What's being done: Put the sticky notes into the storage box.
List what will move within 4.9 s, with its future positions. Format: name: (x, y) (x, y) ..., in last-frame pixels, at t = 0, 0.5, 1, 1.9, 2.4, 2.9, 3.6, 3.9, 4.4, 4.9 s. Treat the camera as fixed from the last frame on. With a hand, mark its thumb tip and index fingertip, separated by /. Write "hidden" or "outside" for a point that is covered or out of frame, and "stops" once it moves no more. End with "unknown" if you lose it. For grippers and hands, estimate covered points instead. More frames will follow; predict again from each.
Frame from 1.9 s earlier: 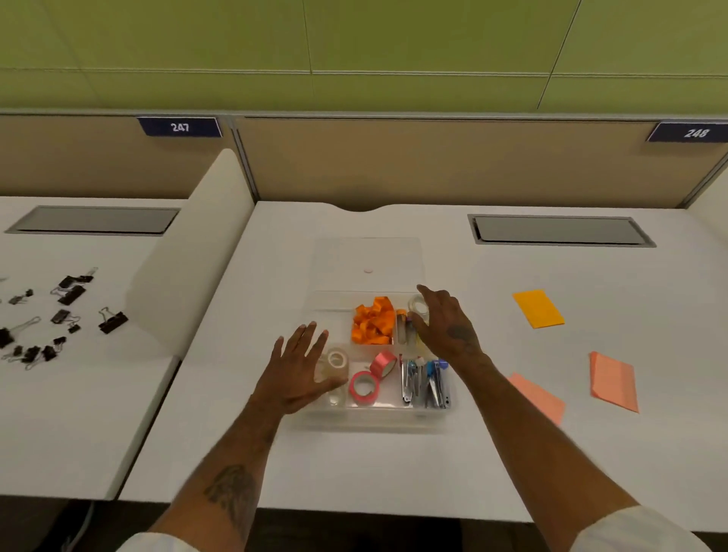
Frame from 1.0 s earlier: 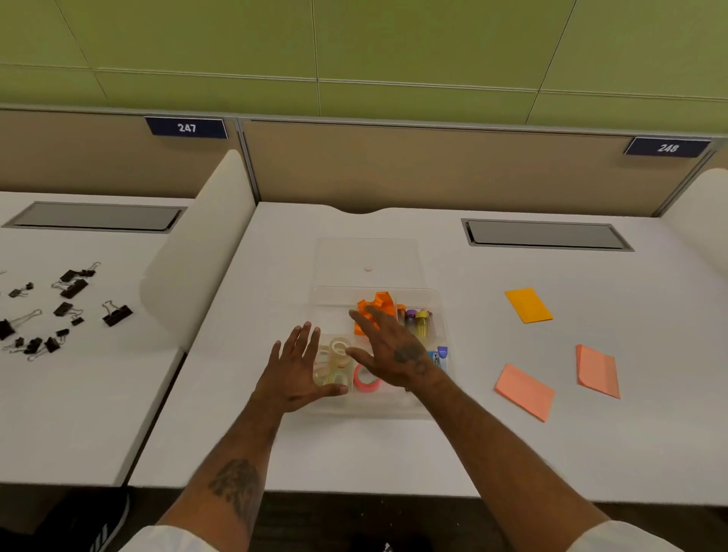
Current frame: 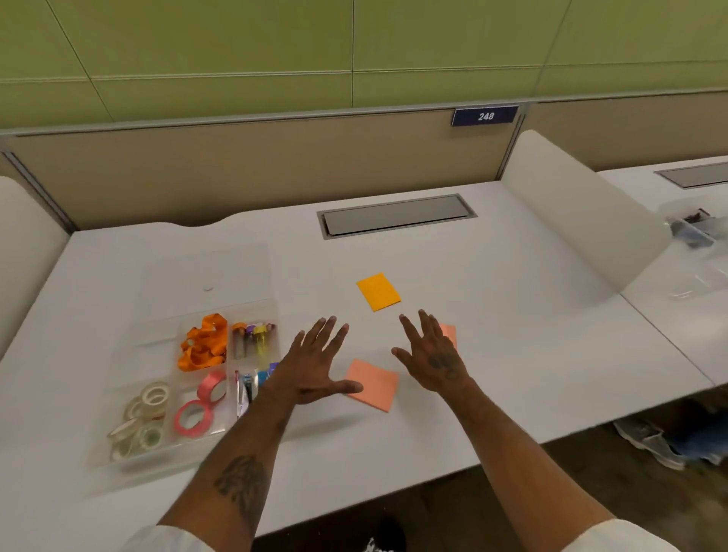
pink sticky note pad: (372, 385) (379, 388) (378, 387) (356, 360) (232, 330) (96, 345) (86, 343) (123, 334) (146, 327) (150, 362)
pink sticky note pad: (449, 336) (431, 344) (433, 352) (419, 331) (297, 307) (156, 329) (130, 366) (130, 366) (130, 366) hidden
left hand: (360, 385)/(344, 322) (376, 411)/(377, 346) (372, 402)/(372, 361) (354, 349)/(344, 361) (215, 322)/(222, 329) (74, 338)/(59, 367) (60, 338)/(68, 362) (101, 328)/(105, 345) (140, 380)/(113, 343) (140, 381)/(112, 345)
right hand: (395, 350)/(406, 315) (442, 353)/(439, 318) (440, 363)/(445, 327) (439, 325)/(429, 311) (315, 299)/(313, 286) (184, 310)/(175, 299) (135, 322)/(145, 322) (122, 315)/(128, 304) (162, 302)/(156, 298) (156, 340)/(151, 337)

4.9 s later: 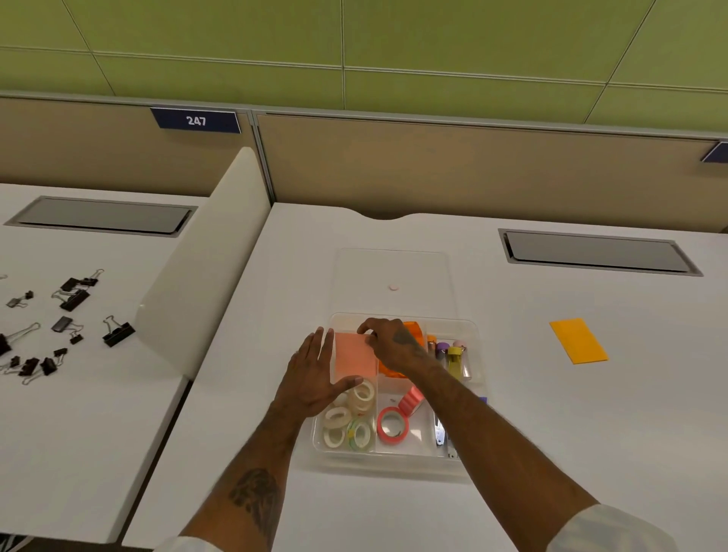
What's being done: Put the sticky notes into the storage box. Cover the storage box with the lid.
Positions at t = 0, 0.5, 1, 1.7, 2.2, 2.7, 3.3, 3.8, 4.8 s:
yellow-orange sticky note pad: (579, 340) (579, 340) (579, 340) (573, 335) (573, 340) (582, 331) (415, 299) (357, 338) (357, 352)
left hand: (360, 377)/(328, 329) (367, 359)/(339, 313) (473, 350)/(443, 306) (500, 351)/(469, 315) (501, 350)/(470, 313) (504, 352)/(469, 314) (377, 362)/(342, 321) (349, 374)/(322, 335) (362, 340)/(336, 300)
right hand: (369, 337)/(361, 331) (393, 328)/(406, 299) (524, 335)/(541, 310) (574, 350)/(597, 338) (575, 359)/(600, 353) (595, 343)/(610, 324) (434, 298)/(430, 293) (374, 322)/(366, 308) (422, 315)/(439, 283)

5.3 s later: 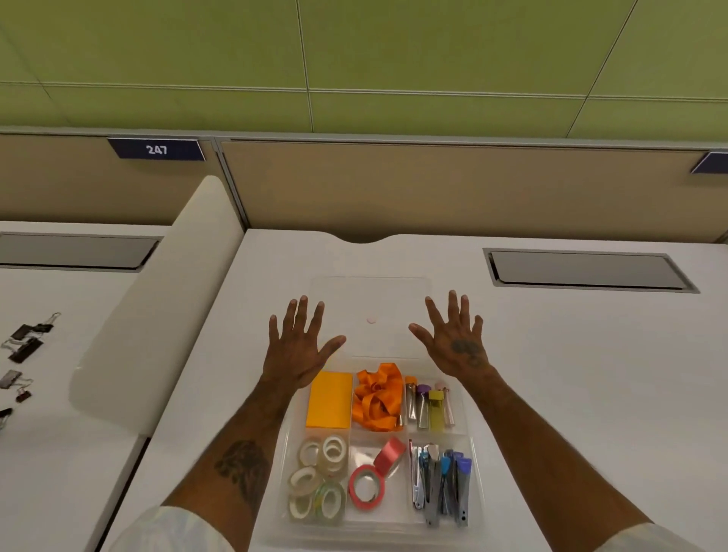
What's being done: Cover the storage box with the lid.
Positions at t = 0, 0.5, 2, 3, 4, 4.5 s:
clear plastic box lid: (371, 320) (371, 319) (387, 351) (377, 430) (376, 431) (380, 436)
left hand: (339, 340)/(317, 301) (325, 305)/(302, 308) (286, 378)/(284, 353) (286, 456)/(279, 433) (284, 419)/(293, 438) (302, 348)/(299, 378)
right hand: (414, 324)/(431, 296) (411, 311)/(429, 306) (479, 366)/(477, 353) (463, 436)/(472, 409) (471, 411)/(466, 417) (457, 355)/(450, 377)

